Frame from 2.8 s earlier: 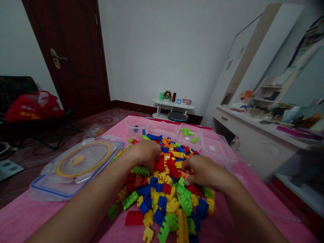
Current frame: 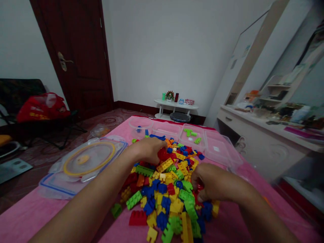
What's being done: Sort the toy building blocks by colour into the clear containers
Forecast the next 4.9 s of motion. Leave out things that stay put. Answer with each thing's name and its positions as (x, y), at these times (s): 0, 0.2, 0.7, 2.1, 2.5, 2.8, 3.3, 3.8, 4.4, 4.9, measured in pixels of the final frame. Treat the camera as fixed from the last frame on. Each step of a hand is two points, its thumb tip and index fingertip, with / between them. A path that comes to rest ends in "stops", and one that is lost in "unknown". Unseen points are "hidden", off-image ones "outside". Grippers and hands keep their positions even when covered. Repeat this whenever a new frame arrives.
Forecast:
handful of red blocks: (163, 154) (167, 138) (167, 141) (154, 128) (164, 128) (163, 130) stops
left hand: (157, 159)/(166, 150) (168, 144)/(173, 136) (170, 133)/(175, 137) (156, 121)/(158, 122) (165, 112)/(165, 117) (165, 121)/(163, 120) (154, 144)/(156, 141) (155, 145)/(156, 148) (155, 145)/(156, 147) (162, 146)/(163, 147)
right hand: (203, 201)/(198, 191) (203, 198)/(197, 194) (209, 197)/(198, 187) (192, 140)/(192, 141) (196, 139)/(195, 140) (196, 139)/(196, 140) (190, 144)/(189, 146) (189, 146)/(188, 148) (190, 145)/(189, 146) (178, 159)/(178, 151)

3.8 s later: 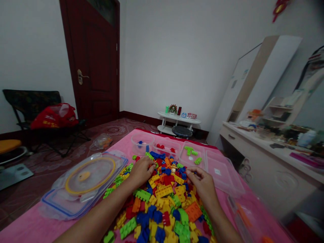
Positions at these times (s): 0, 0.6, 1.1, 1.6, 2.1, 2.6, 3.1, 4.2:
long yellow blocks: (164, 192) (164, 192) (165, 190) (186, 181) (172, 185) (188, 175) hidden (216, 167)
left hand: (154, 165)/(155, 167) (154, 165)/(156, 167) (161, 168)/(162, 169) (169, 182)/(169, 178) (175, 179)/(172, 173) (174, 175)/(173, 169) (172, 183)/(173, 180) (165, 188)/(170, 183)
right hand: (187, 171)/(186, 172) (187, 170)/(188, 170) (176, 183)/(176, 174) (194, 177)/(188, 174) (175, 183)/(173, 176) (192, 170)/(191, 169) (204, 176)/(205, 172) (193, 185)/(186, 173)

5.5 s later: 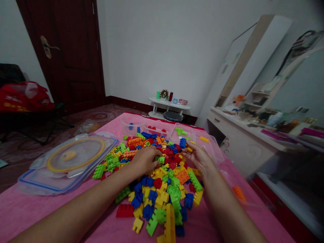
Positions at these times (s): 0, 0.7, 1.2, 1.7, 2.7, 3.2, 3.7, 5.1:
small yellow blocks: (190, 146) (189, 141) (199, 147) (202, 150) stops
clear container with label: (237, 186) (237, 186) (237, 186) (237, 186) (229, 184) (222, 182) hidden (223, 183)
left hand: (161, 163)/(162, 157) (161, 156)/(167, 149) (162, 158)/(166, 154) (161, 155)/(166, 152) (160, 155)/(165, 152) (161, 156)/(165, 154) (160, 155)/(164, 153) (124, 107)/(126, 104)
right hand: (186, 142)/(188, 143) (187, 140)/(188, 139) (216, 135)/(212, 137) (265, 127)/(266, 120) (224, 161)/(223, 156) (225, 161)/(220, 155) unknown

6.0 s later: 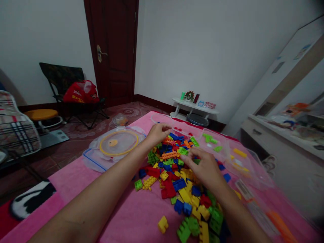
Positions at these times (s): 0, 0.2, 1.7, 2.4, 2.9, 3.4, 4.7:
green block: (183, 152) (205, 143) (210, 141) stops
left hand: (171, 132)/(173, 129) (174, 140)/(177, 137) (191, 160)/(189, 158) (184, 166)/(190, 169) (182, 164)/(187, 166) (187, 167)/(189, 169) (185, 146)/(189, 144)
right hand: (183, 155)/(191, 163) (200, 148)/(208, 150) (199, 152)/(197, 149) (207, 167)/(201, 161) (207, 168)/(201, 163) (206, 154)/(202, 148) unknown

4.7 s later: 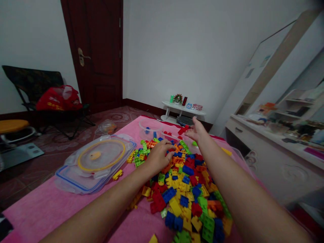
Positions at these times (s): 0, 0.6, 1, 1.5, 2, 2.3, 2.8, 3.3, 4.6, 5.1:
few blue blocks: hidden (191, 162) (183, 159) (193, 152) (176, 159) (186, 157) (190, 168) (181, 165) (159, 135) (156, 135)
left hand: (173, 152)/(178, 149) (177, 163)/(181, 159) (178, 164)/(176, 165) (178, 148)/(179, 148) (172, 155)/(178, 147) (174, 151)/(179, 144) (178, 155)/(182, 152) (176, 149)/(180, 146) (163, 130)/(165, 129) (167, 126)/(167, 126)

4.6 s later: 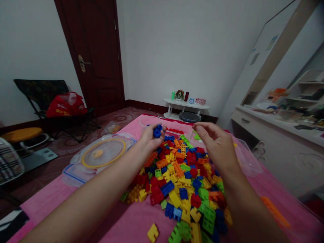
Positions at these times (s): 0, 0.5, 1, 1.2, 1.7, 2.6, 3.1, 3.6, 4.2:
handful of blue blocks: hidden hidden hidden hidden (199, 154) (183, 148) (169, 137) (149, 123) (150, 129)
left hand: (160, 125)/(162, 124) (166, 122)/(166, 122) (170, 143)/(170, 137) (171, 148)/(171, 145) (178, 135)/(179, 135) (180, 132)/(188, 146) (173, 128)/(175, 130) (158, 113)/(156, 111) (169, 160)/(176, 155)
right hand: (197, 127)/(193, 126) (202, 128)/(198, 130) (202, 130)/(198, 134) (203, 132)/(200, 135) (198, 157)/(198, 152) (186, 146)/(181, 138) (194, 134)/(193, 131) (198, 138)/(196, 137) (192, 156)/(189, 153)

